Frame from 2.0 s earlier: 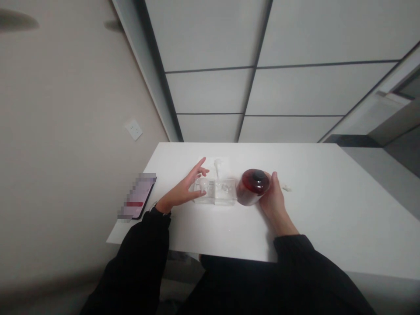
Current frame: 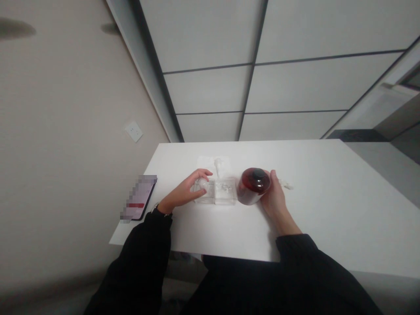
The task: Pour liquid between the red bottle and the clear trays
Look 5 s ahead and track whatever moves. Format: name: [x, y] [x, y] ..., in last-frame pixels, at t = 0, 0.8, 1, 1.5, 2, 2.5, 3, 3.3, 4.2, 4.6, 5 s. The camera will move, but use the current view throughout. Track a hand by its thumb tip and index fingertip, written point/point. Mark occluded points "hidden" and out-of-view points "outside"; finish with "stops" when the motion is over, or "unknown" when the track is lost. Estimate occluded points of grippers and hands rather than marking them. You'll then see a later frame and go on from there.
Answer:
left hand: [208, 191]/[207, 183] [209, 186]/[205, 182] [210, 187]/[205, 181] [215, 187]/[204, 180] [213, 186]/[207, 182] [212, 187]/[203, 181] [209, 187]/[209, 181] [211, 189]/[209, 183] [214, 191]/[211, 171] [213, 192]/[207, 166] [191, 164]/[197, 156]
right hand: [272, 168]/[256, 171] [264, 170]/[247, 177] [265, 169]/[247, 177] stops

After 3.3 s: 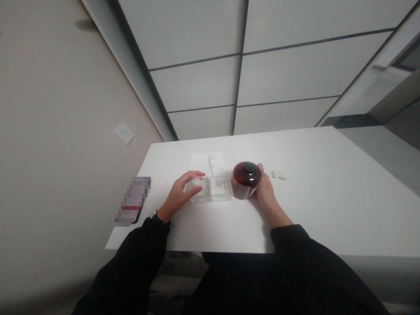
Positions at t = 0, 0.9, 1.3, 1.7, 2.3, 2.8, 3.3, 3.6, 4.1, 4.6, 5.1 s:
white pump dispenser with tube: [211, 162] [211, 162] [211, 162] [211, 162] [211, 162] [212, 160] [201, 161] [202, 156] [225, 165] [309, 263] [312, 202]
white paper tissue: [207, 162] [207, 162] [207, 162] [207, 162] [207, 162] [207, 162] [207, 162] [207, 162] [207, 162] [204, 157] [202, 154]
left hand: [203, 187]/[202, 181] [206, 189]/[204, 169] [206, 190]/[200, 164] [182, 163]/[189, 154] [203, 161]/[205, 155] [207, 154]/[209, 153] [196, 153]/[199, 150] [197, 152]/[199, 149] [217, 153]/[220, 144] [218, 167]/[225, 162] [193, 146]/[192, 147]

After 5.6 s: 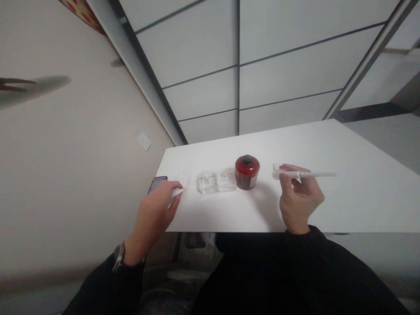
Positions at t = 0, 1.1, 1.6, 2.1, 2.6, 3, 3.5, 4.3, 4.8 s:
white pump dispenser with tube: [302, 174] [305, 174] [308, 174] [309, 172] [312, 174] [313, 173] [310, 172] [306, 173] [308, 171]
white paper tissue: [183, 178] [238, 221] [229, 218] [217, 219] [219, 219] [221, 220] [241, 218] [256, 226] [259, 231]
left hand: [180, 193]/[183, 189] [247, 238]/[242, 206] [237, 234]/[237, 204] [215, 237]/[213, 205] [218, 238]/[216, 205] [223, 231]/[221, 201] [257, 241]/[248, 199] [272, 259]/[264, 207] [265, 241]/[270, 223]
right hand: [278, 172]/[282, 171] [281, 171]/[285, 169] [284, 171]/[288, 170] [286, 170]/[288, 169] [288, 170]/[289, 169] [289, 170]/[290, 168] [287, 171]/[287, 169] [285, 171]/[285, 168] [291, 168]/[290, 167]

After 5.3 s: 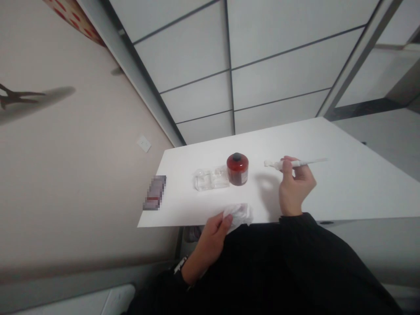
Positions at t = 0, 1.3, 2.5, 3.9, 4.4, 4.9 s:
white pump dispenser with tube: [297, 163] [275, 166] [221, 170] [219, 174] stops
white paper tissue: [236, 215] [185, 223] [178, 218] [175, 297] [170, 199] [194, 124]
left hand: [234, 214]/[240, 229] [171, 206]/[185, 203] [169, 202]/[187, 202] [158, 254]/[186, 227] [143, 173]/[165, 168] [180, 111]/[188, 105]
right hand: [285, 159]/[283, 159] [264, 171]/[266, 162] [223, 167]/[217, 166] [214, 291]/[217, 281] [190, 174]/[203, 168] [198, 108]/[204, 103]

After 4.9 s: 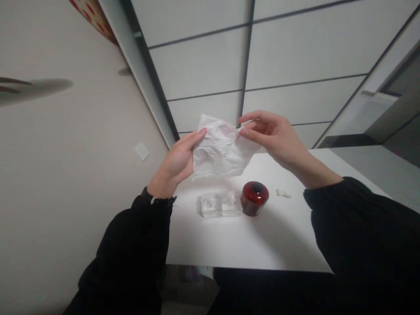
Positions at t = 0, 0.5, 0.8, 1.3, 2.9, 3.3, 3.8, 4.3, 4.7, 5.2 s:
white paper tissue: [222, 148] [221, 161] [218, 170] [220, 171] [222, 177] stops
left hand: [209, 131]/[218, 125] [211, 149]/[220, 149] [208, 164]/[206, 158] [212, 185]/[213, 182] [203, 193]/[207, 196] [214, 189]/[214, 179] [216, 193]/[217, 179] [217, 192]/[218, 179] [218, 192]/[218, 178] [210, 173]/[218, 173]
right hand: [235, 132]/[236, 126] [230, 146]/[229, 141] [228, 160]/[229, 160] [235, 174]/[233, 172] [236, 189]/[238, 192] [230, 176]/[227, 175] [230, 181]/[223, 175] [230, 182]/[222, 175] [230, 183]/[224, 174] [262, 174]/[250, 177]

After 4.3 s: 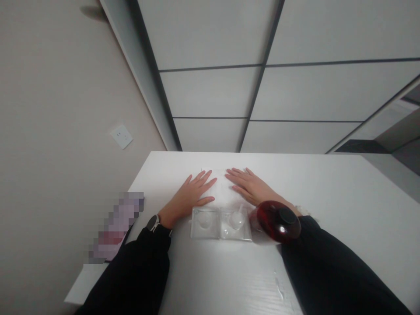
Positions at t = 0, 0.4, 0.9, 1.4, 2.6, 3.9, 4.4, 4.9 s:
left hand: [213, 201]/[216, 181] [215, 201]/[217, 181] [208, 178]/[218, 176] [205, 178]/[237, 209] [211, 189]/[232, 216] [213, 194]/[234, 212] [206, 177]/[222, 189] [207, 180]/[206, 186]
right hand: [232, 188]/[223, 177] [232, 190]/[225, 176] [289, 190]/[265, 189] [291, 238]/[280, 198] [234, 270]/[236, 241] [235, 259]/[237, 232] [235, 259]/[241, 231] [233, 261]/[242, 227]

